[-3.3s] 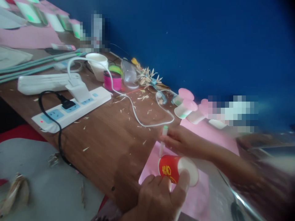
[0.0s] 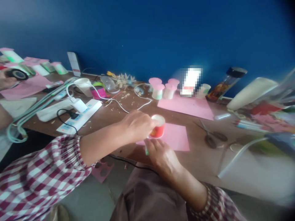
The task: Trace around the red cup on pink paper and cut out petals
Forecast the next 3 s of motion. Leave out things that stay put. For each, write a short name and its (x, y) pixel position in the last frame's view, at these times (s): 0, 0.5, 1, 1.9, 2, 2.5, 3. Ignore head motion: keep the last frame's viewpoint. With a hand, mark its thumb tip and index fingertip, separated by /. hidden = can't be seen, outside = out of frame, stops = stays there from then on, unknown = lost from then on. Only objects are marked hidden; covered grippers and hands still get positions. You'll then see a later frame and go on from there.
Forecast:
white pen with green end: (147, 147) (147, 146) (148, 145) (161, 151) (162, 151) (178, 153) (207, 165)
left hand: (151, 126)/(154, 128) (150, 127)/(157, 125) (152, 127)/(157, 125) (149, 125)/(156, 124) (149, 125)/(156, 123) (149, 125)/(156, 123) (161, 128)/(160, 120)
right hand: (150, 147)/(145, 140) (150, 146)/(146, 139) (150, 147)/(148, 142) (160, 153)/(159, 149) (162, 153)/(160, 148) (178, 156)/(173, 147) (205, 171)/(204, 162)

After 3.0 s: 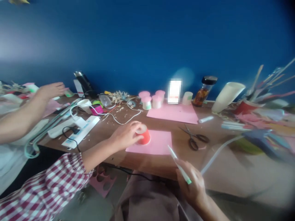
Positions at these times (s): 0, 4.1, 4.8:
red paper cup: (143, 135) (204, 108) (204, 108)
white pen with green end: (180, 165) (211, 159) (208, 150)
left hand: (142, 136)/(143, 129) (143, 125)/(142, 121) (130, 137)/(130, 134)
right hand: (179, 171)/(176, 162) (209, 170)/(205, 165) (209, 160)/(207, 157)

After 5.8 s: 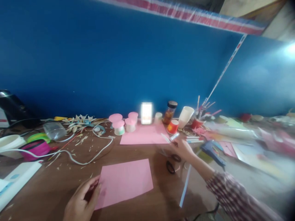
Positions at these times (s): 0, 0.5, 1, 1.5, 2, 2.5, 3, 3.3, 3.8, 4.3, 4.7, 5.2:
pink paper sheet: (125, 182) (125, 182) (125, 182) (125, 182) (125, 182) (125, 182) (126, 183) (127, 185) (126, 194) (125, 197) (125, 198) (138, 154)
left hand: (101, 185)/(99, 178) (101, 185)/(99, 179) (101, 185)/(100, 179) (100, 185)/(100, 179) (99, 184)/(101, 179) (99, 185)/(101, 179) (94, 185)/(97, 177) (101, 174)/(102, 166) (112, 178)/(109, 177) (114, 181)/(108, 184) (124, 176)/(125, 178) (132, 148)/(132, 146)
right hand: (171, 143)/(172, 146) (169, 144)/(171, 145) (167, 142)/(169, 142) (134, 129)/(133, 120) (129, 125)/(126, 122) (131, 142)/(127, 132) outside/(128, 209) outside/(130, 215) outside/(134, 218) outside/(134, 217) outside/(134, 218) (168, 202)/(161, 190)

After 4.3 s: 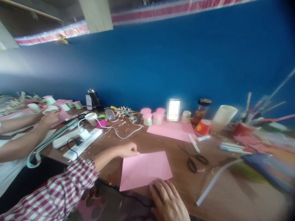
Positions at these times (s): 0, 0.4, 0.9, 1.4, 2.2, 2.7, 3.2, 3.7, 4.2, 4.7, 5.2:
pink paper sheet: (145, 169) (145, 170) (160, 140) (159, 139) (159, 137) (159, 137) (158, 134) (159, 139) (159, 149) (161, 153) (161, 153)
black-handled scissors: (193, 158) (193, 158) (193, 158) (193, 158) (191, 159) (194, 151) (179, 152) (188, 150) (191, 163) (185, 162) (183, 161)
left hand: (139, 154)/(134, 155) (146, 153)/(147, 157) (155, 133)/(155, 133) unknown
right hand: (149, 206)/(150, 185) (150, 201)/(150, 185) (181, 186)/(175, 173) (200, 161)/(200, 161) (194, 162)/(194, 159) (199, 155)/(198, 158) (182, 157)/(180, 155) (186, 158)/(183, 148) (191, 171)/(190, 168) (186, 171)/(181, 166) (184, 168)/(181, 167)

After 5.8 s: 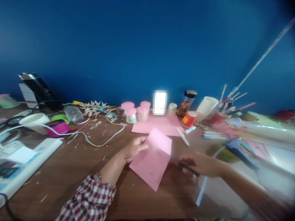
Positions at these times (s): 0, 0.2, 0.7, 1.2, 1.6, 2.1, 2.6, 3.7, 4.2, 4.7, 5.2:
pink paper sheet: (153, 159) (153, 160) (155, 162) (154, 165) (154, 170) (153, 170) (154, 171) (152, 158) (151, 142) (153, 144) (151, 146)
black-handled scissors: (182, 164) (180, 164) (176, 162) (176, 162) (173, 162) (171, 160) (169, 159) (178, 150) (185, 149) (181, 186) (159, 185)
left hand: (151, 146)/(154, 140) (152, 148)/(155, 140) (153, 150)/(157, 143) (152, 149)/(154, 135) (153, 152)/(154, 136) (152, 150)/(149, 135) (154, 152)/(150, 134) (150, 142)/(150, 136) (145, 134)/(142, 133) (146, 136)/(144, 133) (145, 137)/(142, 133)
right hand: (182, 171)/(178, 169) (181, 171)/(176, 169) (178, 170)/(173, 171) (177, 169)/(176, 171) (175, 169)/(173, 171) (172, 165)/(171, 168) (170, 166)/(167, 166) (175, 152)/(178, 149) (183, 151)/(187, 153) (178, 189)/(177, 176) (160, 207)/(159, 186)

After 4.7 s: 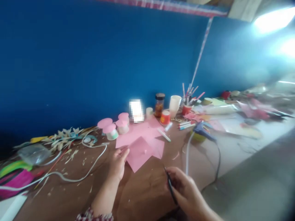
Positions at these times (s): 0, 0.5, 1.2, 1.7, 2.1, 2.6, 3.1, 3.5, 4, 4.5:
pink paper sheet: (140, 153) (138, 156) (138, 154) (139, 162) (134, 161) (129, 160) (133, 162) (138, 159) (139, 161) (136, 161)
black-handled scissors: (169, 181) (152, 189) (154, 192) (157, 190) (156, 171) (153, 157) (151, 164) (156, 160) (156, 158) (152, 162)
left hand: (130, 149)/(129, 146) (130, 150)/(127, 147) (129, 151)/(128, 149) (129, 161)/(129, 156) unknown
right hand: (166, 185)/(164, 174) (157, 208)/(152, 191) (155, 206)/(153, 198) (158, 197)/(154, 190) (154, 178)/(152, 166) (149, 165)/(149, 154) (146, 174)/(147, 161) (152, 169)/(151, 155) (151, 169)/(151, 156) (148, 171)/(148, 159)

